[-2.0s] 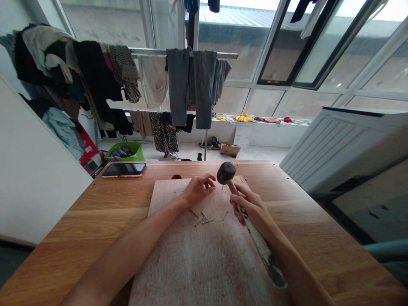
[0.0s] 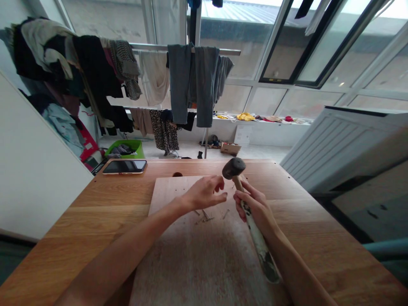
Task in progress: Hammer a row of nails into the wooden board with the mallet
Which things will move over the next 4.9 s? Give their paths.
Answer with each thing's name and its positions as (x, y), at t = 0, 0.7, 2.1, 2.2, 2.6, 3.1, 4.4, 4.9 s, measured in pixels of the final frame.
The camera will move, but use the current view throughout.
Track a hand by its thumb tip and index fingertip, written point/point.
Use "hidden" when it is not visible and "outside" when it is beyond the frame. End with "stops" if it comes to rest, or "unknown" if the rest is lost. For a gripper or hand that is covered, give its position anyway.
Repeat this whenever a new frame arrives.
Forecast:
rubber mallet with white handle: (249, 216) (251, 216) (238, 223) (238, 224) (238, 224) (240, 221) (238, 219) (224, 219)
metal nail: (226, 214) (231, 208) (205, 187) (206, 187) (205, 187) hidden (204, 187) (204, 187)
metal nail: (205, 214) (205, 214) (205, 214) (205, 214) (205, 214) (205, 214) (198, 185) (198, 186)
left hand: (225, 196)/(222, 192) (226, 210)/(229, 211) (204, 188)/(210, 180) (204, 188)/(211, 179) (204, 188)/(210, 180) (204, 204)/(206, 199) (198, 187)/(200, 185) (196, 189)/(201, 182)
right hand: (235, 191)/(231, 182) (237, 190)/(235, 188) (221, 203)/(214, 188) (220, 202)/(214, 189) (220, 203)/(214, 189) (224, 198)/(219, 186) (223, 196)/(218, 183) (209, 196)/(204, 184)

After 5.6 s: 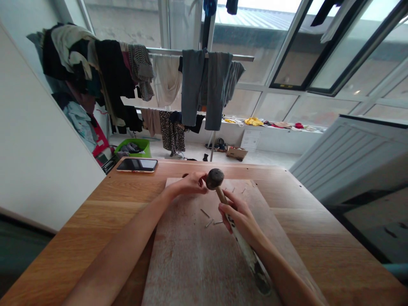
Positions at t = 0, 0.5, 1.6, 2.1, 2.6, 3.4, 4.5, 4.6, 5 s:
metal nail: (205, 213) (206, 214) (199, 193) stops
left hand: (206, 191)/(209, 184) (206, 220)/(206, 212) (196, 194)/(202, 195) (201, 190)/(201, 189) (201, 188)/(203, 187) (199, 190)/(204, 183) (198, 190)/(202, 187) (198, 190)/(203, 186) (209, 222)/(212, 218)
right hand: (218, 203)/(213, 190) (225, 199)/(221, 186) (222, 200)/(218, 188) (220, 201)/(215, 189) (219, 201)/(214, 189) (214, 205)/(208, 190) (212, 207)/(206, 193) (213, 207)/(207, 193) (224, 199)/(219, 187)

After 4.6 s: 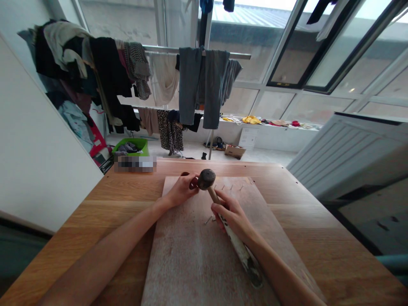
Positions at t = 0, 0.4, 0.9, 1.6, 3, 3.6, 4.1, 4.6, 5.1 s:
rubber mallet with white handle: (227, 226) (236, 220) (235, 220) (233, 221) (215, 227) (214, 228) (237, 211) (231, 214) (221, 218)
metal nail: (207, 221) hidden hidden (188, 186) stops
metal nail: (216, 220) (216, 220) (216, 220) (216, 220) hidden hidden hidden (216, 214) (183, 186)
left hand: (197, 188)/(202, 184) (208, 219)/(211, 214) (203, 220)/(208, 218) (186, 188)/(189, 190) (191, 189)/(192, 189) (189, 189)/(191, 189) (216, 224)/(217, 225) (210, 216)/(212, 219) (183, 185)/(185, 183)
right hand: (211, 204)/(205, 191) (223, 196)/(218, 185) (221, 196)/(217, 187) (221, 197)/(216, 185) (201, 204)/(196, 191) (200, 205)/(196, 191) (231, 186)/(232, 186) (224, 188)/(226, 192) (207, 191)/(206, 190)

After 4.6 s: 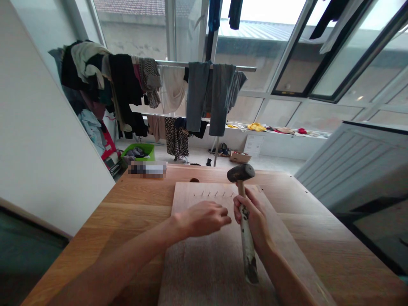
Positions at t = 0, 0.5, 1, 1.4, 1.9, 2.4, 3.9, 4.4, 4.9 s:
rubber mallet with white handle: (245, 221) (235, 224) (218, 229) (217, 231) (217, 231) (259, 241) (242, 234) stops
wooden board: (222, 245) (222, 245) (222, 245) (222, 245) (222, 245) (222, 245) (299, 234) (275, 231) (224, 235)
metal nail: (228, 220) (195, 192) (195, 192) (195, 193) (195, 193) (197, 189) stops
left hand: (222, 222)/(224, 225) (194, 191)/(197, 189) (194, 194)/(197, 186) (194, 194)/(196, 184) (194, 195)/(196, 186) (196, 197)/(196, 185) (250, 255)/(257, 230) (225, 243)/(233, 224) (178, 233)/(185, 228)
right hand: (237, 195)/(238, 199) (221, 197)/(219, 196) (206, 207)/(200, 196) (203, 209)/(198, 196) (204, 210)/(198, 198) (259, 218)/(251, 213) unknown

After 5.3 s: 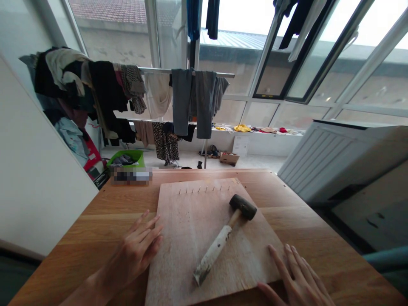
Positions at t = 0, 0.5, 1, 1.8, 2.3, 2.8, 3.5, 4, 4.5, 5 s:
wooden board: (208, 235) (208, 235) (210, 216) stops
metal nail: (193, 190) (193, 190) (193, 190) (193, 190) (193, 190) (193, 190) (196, 180) hidden hidden hidden
bunch of nails: hidden hidden hidden hidden hidden hidden (222, 179) (215, 177) (210, 181) (209, 180)
left hand: (158, 239)/(166, 230) (155, 248)/(162, 233) (166, 225)/(171, 213) (190, 181)/(189, 176) (189, 172)/(188, 174) (188, 171)/(188, 173) (193, 180)/(196, 179) (198, 179)/(202, 178) (203, 180)/(208, 179) (201, 179)/(204, 179)
right hand: (262, 284)/(270, 247) (262, 284)/(272, 248) (257, 258)/(267, 231) (227, 205)/(229, 212) (235, 174)/(234, 170) (221, 168)/(222, 171) (224, 177)/(219, 175) (217, 177)/(212, 176) (210, 179)/(207, 180) (211, 177)/(208, 178)

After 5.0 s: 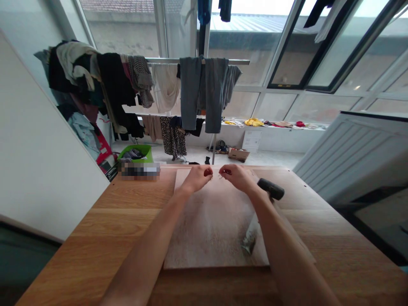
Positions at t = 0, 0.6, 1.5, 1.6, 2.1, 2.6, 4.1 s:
bunch of nails: (211, 178) (208, 189) (206, 193) (206, 193) (207, 194) (208, 197) (204, 199)
bunch of nails: (221, 177) (215, 188) (213, 189) (213, 189) (214, 189) (214, 191) (212, 197)
left hand: (211, 176)/(214, 177) (207, 187)/(210, 188) (208, 188)/(211, 187) (208, 188)/(211, 188) (207, 190)/(210, 191) (210, 197)/(210, 195) (217, 184)/(217, 183)
right hand: (223, 174)/(219, 175) (218, 184)/(213, 187) (219, 185)/(214, 187) (219, 185)/(214, 188) (219, 187)/(215, 189) (216, 184)/(213, 185) (227, 158)/(223, 153)

